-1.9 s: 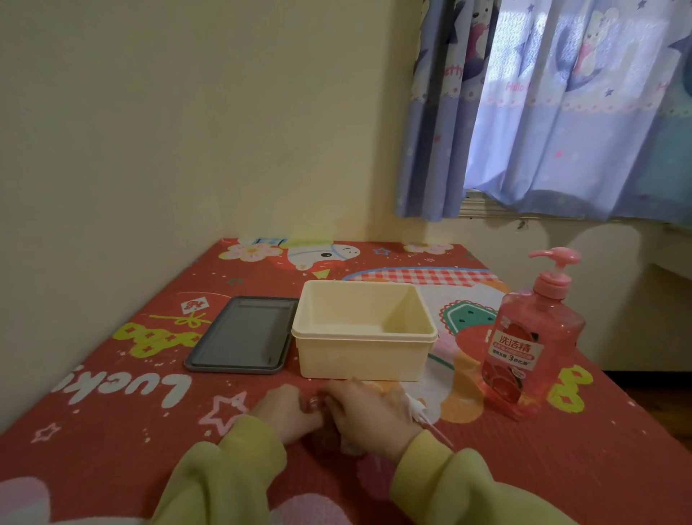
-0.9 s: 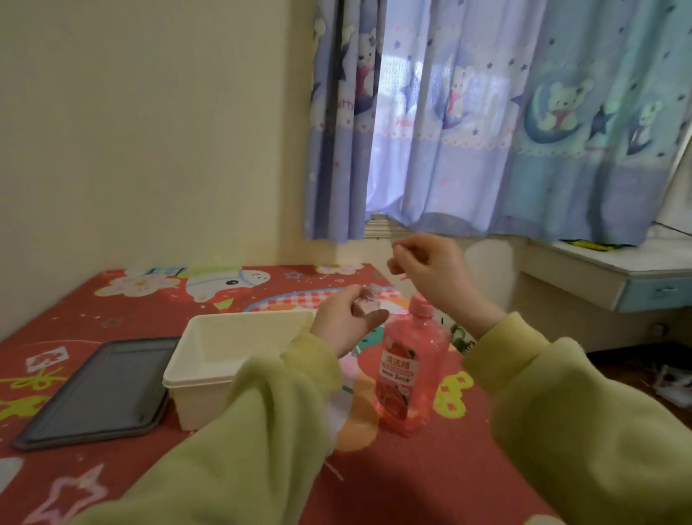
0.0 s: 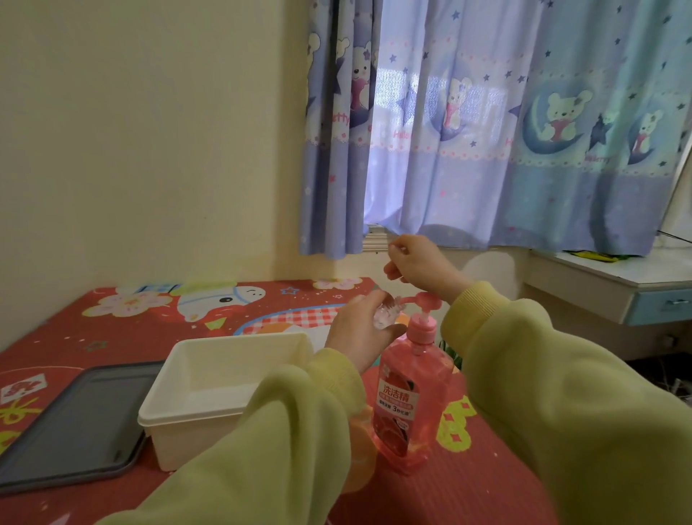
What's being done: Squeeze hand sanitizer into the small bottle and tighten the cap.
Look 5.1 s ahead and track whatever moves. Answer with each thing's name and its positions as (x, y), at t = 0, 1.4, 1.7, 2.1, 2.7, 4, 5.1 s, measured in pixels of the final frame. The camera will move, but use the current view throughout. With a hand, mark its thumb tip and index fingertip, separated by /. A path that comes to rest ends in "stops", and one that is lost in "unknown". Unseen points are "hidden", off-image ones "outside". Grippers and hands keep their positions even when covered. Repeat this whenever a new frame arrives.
small round clear bottle: (386, 315) hidden hidden (404, 321) (404, 320) (400, 328) (404, 318)
left hand: (406, 321)/(393, 299) (406, 318)/(400, 310) (407, 321)/(402, 311) (409, 316)/(403, 313) (411, 314)/(403, 307) (406, 323)/(400, 314) (412, 315)/(403, 313)
right hand: (397, 246)/(392, 260) (377, 248)/(369, 265) (371, 255)/(373, 277) (374, 245)/(374, 267) (370, 247)/(375, 269) (362, 262)/(369, 280) (366, 263)/(369, 273)

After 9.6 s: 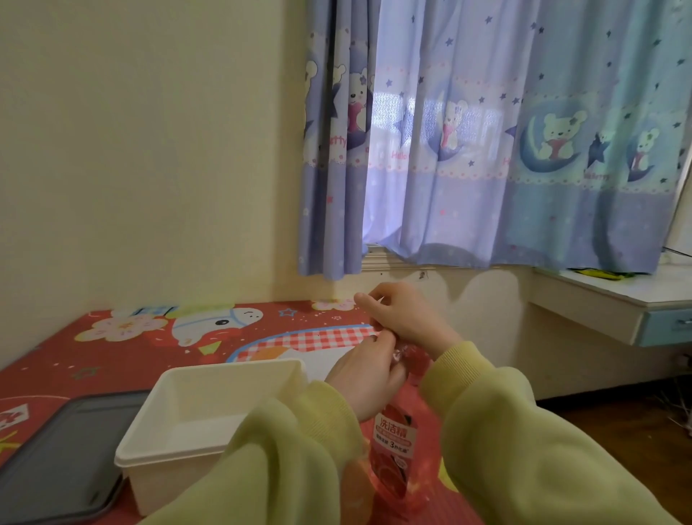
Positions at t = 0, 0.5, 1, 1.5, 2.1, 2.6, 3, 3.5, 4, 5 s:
small round clear bottle: (397, 356) (393, 345) (393, 356) (393, 341) (367, 354) (297, 373) (217, 432) (146, 460) (128, 456) (197, 355)
white spray cap with tube: hidden hidden hidden hidden hidden hidden hidden outside (176, 462) (234, 231)
left hand: (402, 351)/(397, 347) (400, 344)/(396, 349) (400, 353)/(396, 354) (399, 343)/(396, 346) (391, 360)/(377, 342) (325, 381)/(300, 360) (254, 440)/(224, 418) (187, 464)/(152, 443) (166, 458)/(130, 437) (235, 363)/(206, 337)
right hand: (355, 292)/(364, 306) (354, 283)/(368, 305) (356, 279)/(367, 308) (362, 270)/(369, 296) (377, 251)/(382, 284) (324, 292)/(332, 317) (270, 403)/(274, 419) (182, 507)/outside outside/(166, 513) (229, 229)/(237, 230)

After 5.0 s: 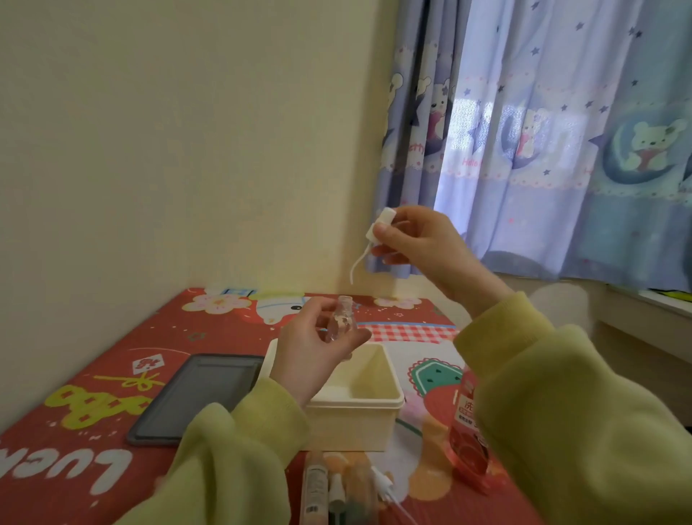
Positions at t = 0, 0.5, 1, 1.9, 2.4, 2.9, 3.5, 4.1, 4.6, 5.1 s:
small round clear bottle: (342, 320) (352, 312) (354, 305) (355, 294) (355, 294) (352, 290) (356, 292) (355, 291) (356, 290) (360, 285)
white spray cap with tube: (381, 226) (382, 233) (370, 246) (361, 253) (361, 254) (357, 250) (363, 253) (360, 252) (362, 250) (366, 245)
left hand: (368, 330)/(351, 307) (383, 321)/(356, 296) (384, 311)/(358, 290) (387, 297)/(354, 273) (385, 295)/(364, 287) (385, 291)/(362, 284) (386, 295)/(366, 286) (388, 295)/(365, 285) (389, 291)/(363, 275) (393, 288)/(368, 274)
right hand: (374, 224)/(374, 226) (374, 230)/(374, 232) (359, 243)/(361, 249) (345, 252)/(352, 248) (334, 264)/(357, 255) (345, 260)/(351, 241) (356, 257)/(346, 248) (358, 250)/(352, 229) (352, 245)/(353, 232) (348, 247)/(353, 238)

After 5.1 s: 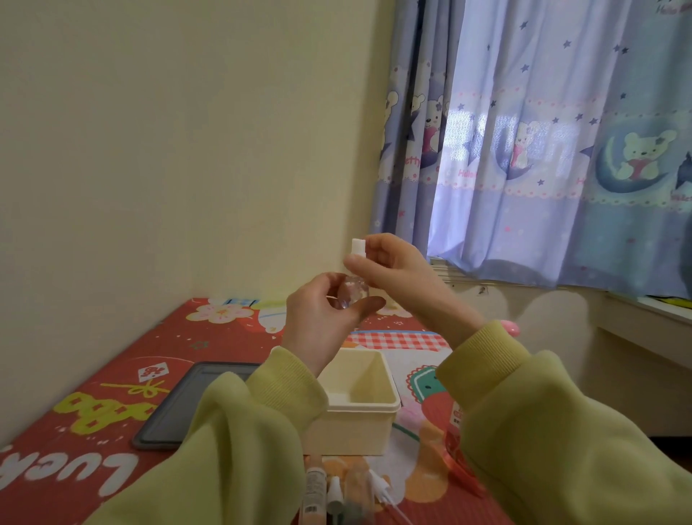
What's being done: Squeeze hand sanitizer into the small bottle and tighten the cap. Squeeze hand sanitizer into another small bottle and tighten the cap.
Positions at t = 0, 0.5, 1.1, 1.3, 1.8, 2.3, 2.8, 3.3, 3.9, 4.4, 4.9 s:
small round clear bottle: (353, 292) (352, 296) (347, 300) (344, 303) (348, 306) (344, 306) (309, 382) (269, 452) (265, 464) stops
white spray cap with tube: (358, 255) (358, 259) (352, 264) (346, 267) (351, 269) (349, 269) (310, 348) (271, 425) (267, 439) stops
left hand: (384, 295)/(360, 282) (382, 297)/(357, 282) (376, 302)/(356, 291) (375, 303)/(352, 290) (363, 300)/(353, 294) (367, 298)/(345, 292) (326, 380)/(312, 371) (287, 458)/(269, 445) (284, 475)/(260, 460) (323, 487)/(294, 500) (332, 484)/(315, 491)
right hand: (341, 257)/(346, 249) (342, 255)/(344, 242) (345, 265)/(340, 254) (338, 269)/(337, 258) (346, 268)/(341, 265) (343, 267)/(341, 259) (307, 351)/(307, 338) (277, 427)/(274, 418) (276, 440)/(277, 441) (312, 451)/(319, 453) (322, 434)/(329, 429)

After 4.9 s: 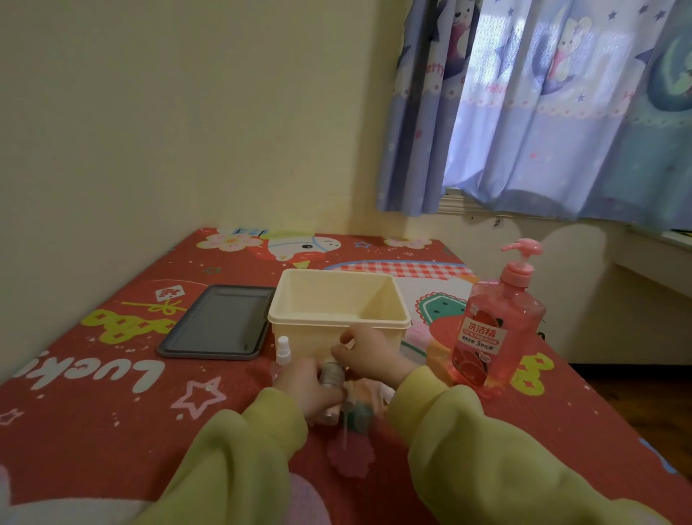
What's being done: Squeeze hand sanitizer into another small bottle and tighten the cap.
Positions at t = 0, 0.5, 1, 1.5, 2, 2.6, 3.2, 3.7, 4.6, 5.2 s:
small cylindrical bottle with white label: (331, 381) (412, 297) (484, 272) (503, 256) (502, 254) (513, 245) (513, 245) (510, 253) stops
left hand: (345, 386)/(329, 391) (410, 319)/(406, 299) (480, 298)/(468, 273) (499, 284)/(489, 263) (501, 275)/(493, 251) (504, 269)/(499, 241) (501, 271)/(495, 254) (500, 282)/(488, 270) (497, 276)/(488, 260) (500, 276)/(488, 260)
right hand: (334, 346)/(341, 342) (391, 282)/(395, 281) (505, 184)/(502, 191) (480, 188)/(475, 197) (468, 200)/(464, 217) (471, 202)/(467, 213) (468, 203)/(464, 213) (461, 209)/(463, 220) (467, 201)/(464, 210) (470, 201)/(467, 210)

